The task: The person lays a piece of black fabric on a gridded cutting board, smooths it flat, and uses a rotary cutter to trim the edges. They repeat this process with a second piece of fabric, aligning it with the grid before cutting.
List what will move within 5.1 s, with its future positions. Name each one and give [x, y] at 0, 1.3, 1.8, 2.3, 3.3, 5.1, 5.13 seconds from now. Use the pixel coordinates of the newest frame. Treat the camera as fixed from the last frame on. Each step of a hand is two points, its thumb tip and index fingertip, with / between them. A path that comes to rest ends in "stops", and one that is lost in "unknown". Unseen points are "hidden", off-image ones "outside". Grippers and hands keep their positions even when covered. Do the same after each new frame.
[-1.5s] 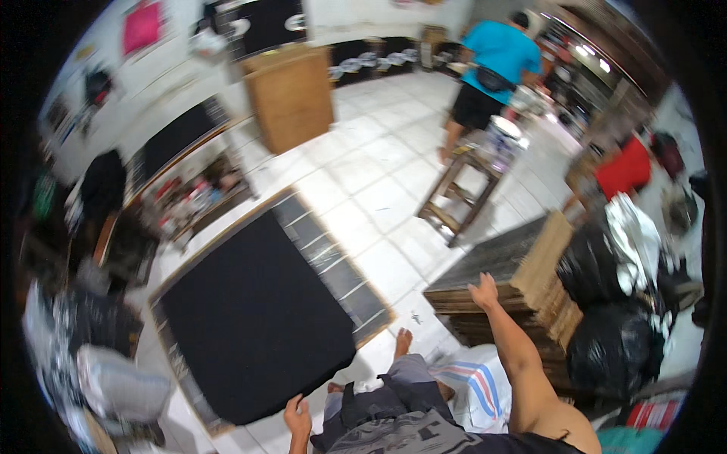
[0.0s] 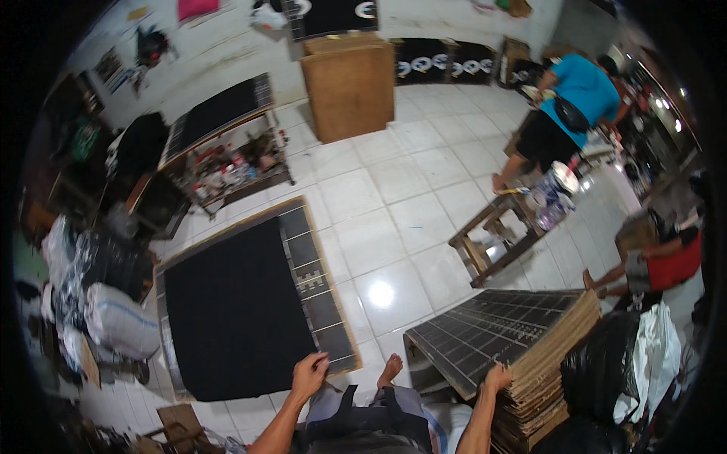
dark gridded board: [488, 330] [154, 179] [219, 319] [234, 313] stops
left hand: [327, 362]/[326, 355] [57, 272]/[55, 262] [160, 372]/[160, 373] [181, 368]/[176, 364] [199, 403]/[186, 390] outside outside
right hand: [500, 364]/[506, 363] [450, 214]/[507, 195] [356, 313]/[361, 314] [361, 317]/[376, 305] [381, 363]/[391, 352] outside outside

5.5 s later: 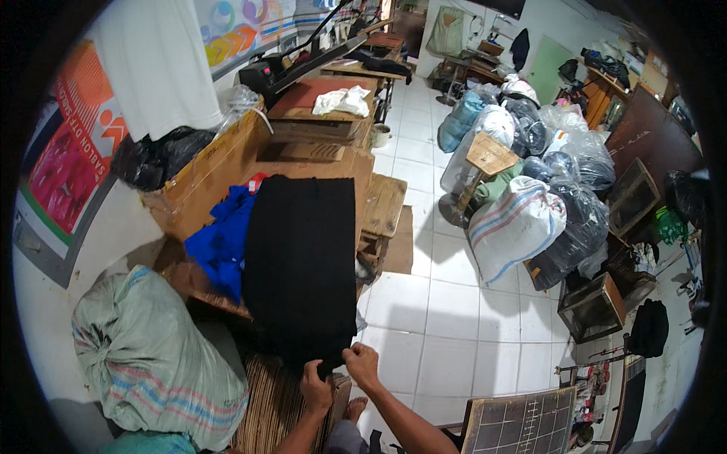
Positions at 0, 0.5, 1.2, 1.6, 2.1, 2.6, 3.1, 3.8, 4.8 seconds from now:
black fabric piece: [300, 267] [300, 273] [543, 382] outside outside outside outside stops
left hand: [330, 373]/[319, 362] [305, 377]/[302, 371] outside/[581, 424] outside outside outside outside outside outside
right hand: [344, 352]/[348, 359] [357, 351]/[364, 346] [544, 448]/[551, 430] outside outside outside outside outside outside

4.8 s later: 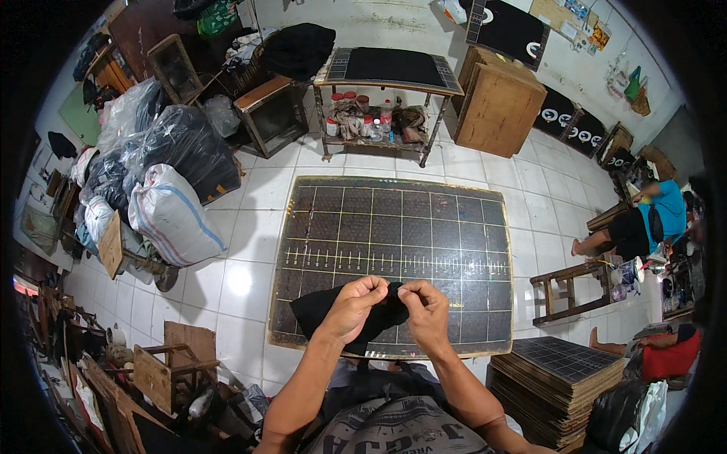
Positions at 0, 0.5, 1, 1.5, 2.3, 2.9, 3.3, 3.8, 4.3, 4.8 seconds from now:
black fabric piece: [361, 318] [358, 317] [387, 284] [419, 279] [399, 146] [388, 212] [383, 259] [417, 192] [422, 187] [411, 152]
left hand: [385, 288]/[389, 287] [383, 287]/[386, 286] [309, 243]/[313, 246] [423, 235]/[423, 243] [148, 94]/[153, 90] [206, 144]/[210, 131] [236, 214]/[238, 204] [199, 135]/[200, 130] [291, 100]/[290, 100] [280, 161]/[285, 164]
right hand: [401, 290]/[400, 293] [397, 290]/[396, 291] [480, 232]/[477, 233] [477, 242]/[476, 241] [646, 149]/[638, 140] [579, 210]/[576, 198] [539, 252]/[538, 241] [602, 191]/[603, 184] [541, 149]/[542, 149] [533, 194]/[529, 197]

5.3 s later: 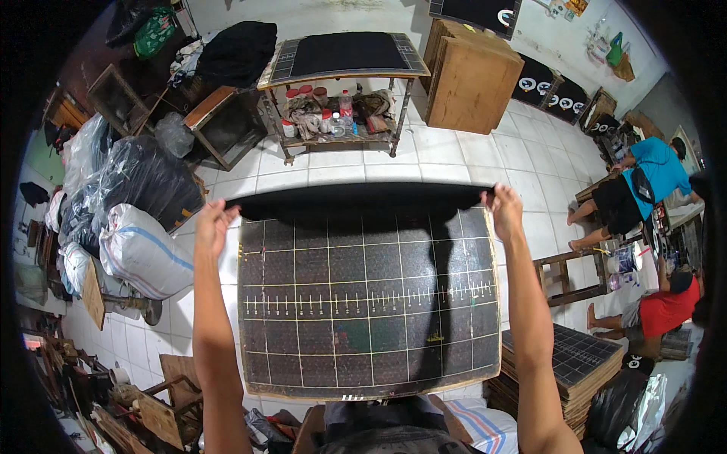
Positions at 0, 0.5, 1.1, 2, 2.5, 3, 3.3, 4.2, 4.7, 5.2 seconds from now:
black fabric piece: [361, 202] [365, 235] [362, 251] [364, 270] [364, 275] [365, 283] [364, 286] stops
left hand: [220, 204]/[221, 208] [269, 266]/[265, 260] [270, 307]/[267, 299] [269, 342]/[266, 333] [271, 352]/[267, 344] [270, 359]/[266, 350] [269, 361]/[266, 352] stops
right hand: [498, 186]/[496, 194] [463, 254]/[465, 248] [466, 294]/[469, 286] [466, 331]/[470, 324] [466, 340]/[471, 333] [465, 349]/[469, 341] [465, 352]/[469, 345] [470, 354]/[473, 347] stops

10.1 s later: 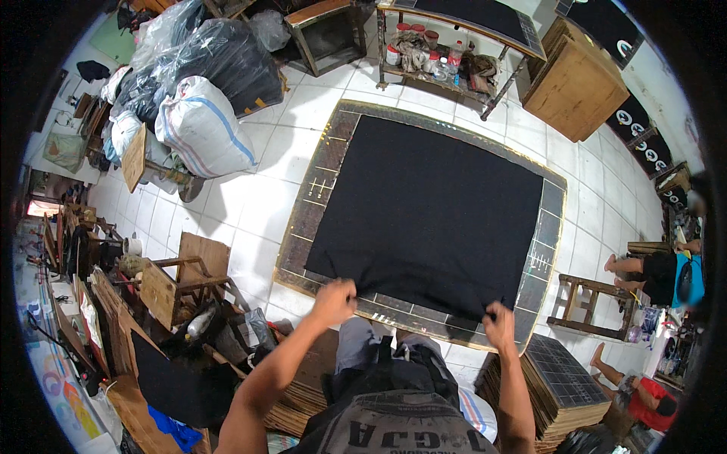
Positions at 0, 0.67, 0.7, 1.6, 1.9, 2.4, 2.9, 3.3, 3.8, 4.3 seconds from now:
black fabric piece: [424, 216] [424, 248] [424, 247] [430, 237] [430, 232] [454, 229] [466, 233] [462, 233] [469, 237] [469, 239]
left hand: [352, 300]/[349, 296] [328, 355]/[328, 350] [326, 355]/[326, 350] [315, 271]/[305, 261] [299, 267]/[292, 253] [502, 312]/[516, 310] [493, 318]/[494, 321] [495, 318]/[496, 323] [496, 318]/[498, 320] [494, 309]/[495, 307]
right hand: [486, 318]/[488, 312] [453, 376]/[452, 368] [452, 376]/[450, 368] [488, 338]/[493, 338] [491, 331]/[498, 333] [490, 331]/[490, 334] [484, 332]/[490, 332] [465, 344]/[474, 343] [488, 326]/[494, 329] [490, 326]/[494, 327]

